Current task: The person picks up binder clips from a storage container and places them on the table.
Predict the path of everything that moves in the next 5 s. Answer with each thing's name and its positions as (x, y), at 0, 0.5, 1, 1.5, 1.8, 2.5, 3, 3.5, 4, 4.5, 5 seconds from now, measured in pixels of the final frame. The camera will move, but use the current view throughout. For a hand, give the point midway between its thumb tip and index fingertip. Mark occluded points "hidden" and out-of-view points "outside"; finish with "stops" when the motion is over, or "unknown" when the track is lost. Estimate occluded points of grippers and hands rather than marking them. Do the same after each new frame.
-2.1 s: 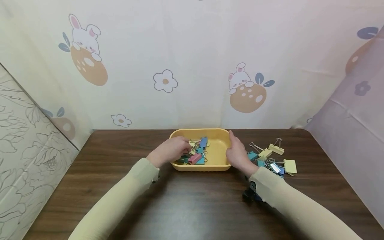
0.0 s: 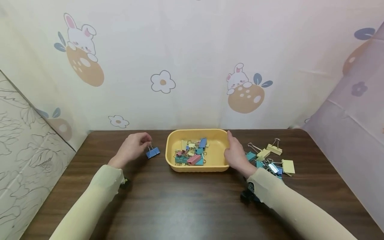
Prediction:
large pink binder clip: (194, 159) (194, 159) (195, 159) (195, 159) (195, 159) (177, 148) (143, 154) (140, 160) stops
left hand: (156, 142) (182, 146) (200, 161) (200, 162) (200, 161) (183, 151) (148, 156) (143, 162) (147, 153) (181, 158) (187, 162)

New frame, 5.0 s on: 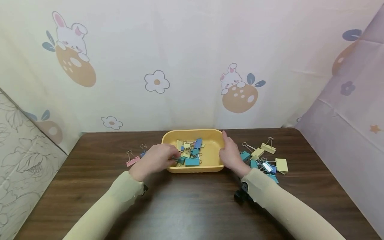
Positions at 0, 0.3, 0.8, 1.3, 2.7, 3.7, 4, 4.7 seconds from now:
teal binder clip tangled with a tiny yellow clip: (181, 161) (181, 160) (177, 156) (169, 151) (151, 160) hidden hidden hidden
left hand: (181, 163) (182, 161) (182, 152) (172, 146) (152, 165) (196, 160) (199, 163) (200, 163)

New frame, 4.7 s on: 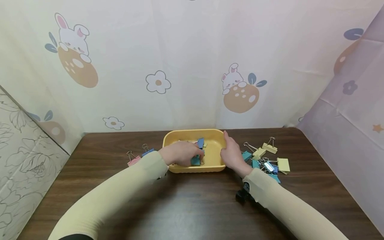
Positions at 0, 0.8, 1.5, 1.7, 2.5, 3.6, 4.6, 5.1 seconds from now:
large teal binder clip: (195, 161) (194, 158) (169, 158) (153, 168) (139, 182) (142, 186) stops
left hand: (202, 164) (200, 159) (175, 160) (159, 169) (145, 184) (178, 160) (181, 161) (184, 161)

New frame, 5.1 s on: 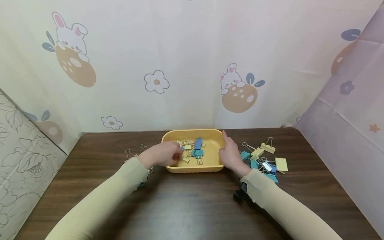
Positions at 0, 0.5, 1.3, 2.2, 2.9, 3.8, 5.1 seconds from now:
small pink binder clip: hidden (176, 159) hidden hidden (163, 150) (142, 167) hidden
left hand: (182, 161) (182, 163) (180, 163) (180, 157) (170, 154) (147, 171) (184, 158)

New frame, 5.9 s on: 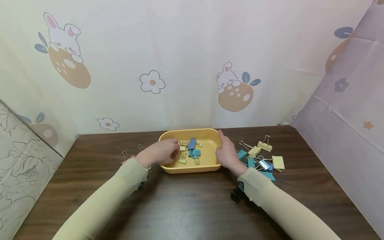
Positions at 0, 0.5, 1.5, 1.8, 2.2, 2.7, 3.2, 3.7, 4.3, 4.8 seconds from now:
small pink binder clip: hidden (172, 152) (147, 166) (149, 173) (150, 180) (151, 177) stops
left hand: (180, 157) (180, 155) (152, 170) (153, 175) (154, 186) (154, 179) (159, 170) (173, 156) (171, 154) (176, 157)

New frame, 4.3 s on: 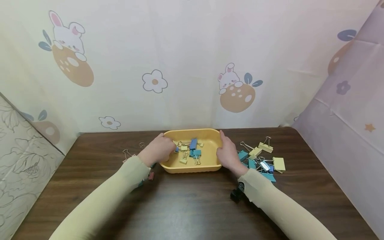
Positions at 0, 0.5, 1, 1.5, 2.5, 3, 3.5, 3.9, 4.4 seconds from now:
small yellow binder clip: hidden hidden (172, 156) (174, 151) (154, 155) (153, 156) hidden hidden hidden
left hand: (172, 154) (177, 157) (176, 157) (179, 151) (157, 158) (159, 148) (179, 147) (184, 152) (183, 152)

